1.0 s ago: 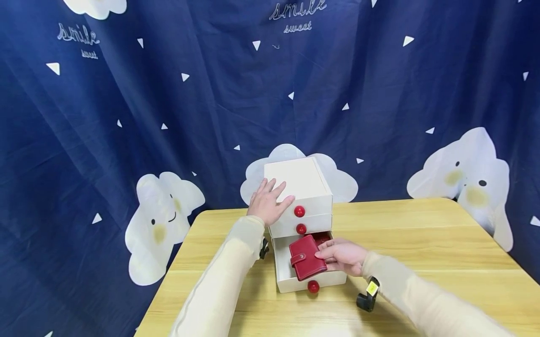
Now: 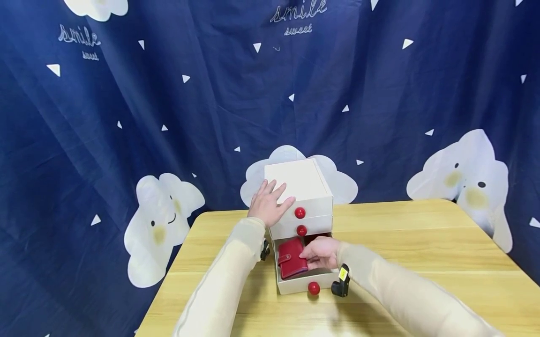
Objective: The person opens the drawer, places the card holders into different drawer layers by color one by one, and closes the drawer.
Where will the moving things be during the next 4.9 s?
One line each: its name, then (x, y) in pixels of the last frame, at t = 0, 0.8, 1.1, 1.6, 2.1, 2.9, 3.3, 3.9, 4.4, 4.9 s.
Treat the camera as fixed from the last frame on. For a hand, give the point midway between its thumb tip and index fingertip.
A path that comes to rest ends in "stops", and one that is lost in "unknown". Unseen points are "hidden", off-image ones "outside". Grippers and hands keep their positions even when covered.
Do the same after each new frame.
right hand: (297, 259) (296, 266) (299, 266) (304, 268) (302, 259) (321, 260) (326, 273) (325, 292) (322, 300) (316, 298)

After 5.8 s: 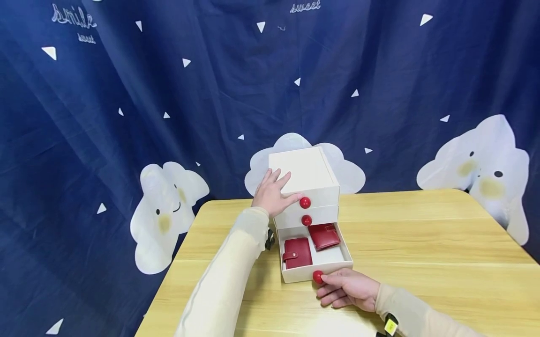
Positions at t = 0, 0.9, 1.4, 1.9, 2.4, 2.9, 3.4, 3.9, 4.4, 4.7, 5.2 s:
white drawer with red knob: (315, 260) (314, 260) (313, 257) (311, 254) (311, 254) (312, 251) (310, 246) (310, 240) (308, 235) stops
right hand: (318, 285) (315, 283) (313, 278) (310, 273) (310, 273) (312, 267) (308, 260) (308, 249) (307, 240) stops

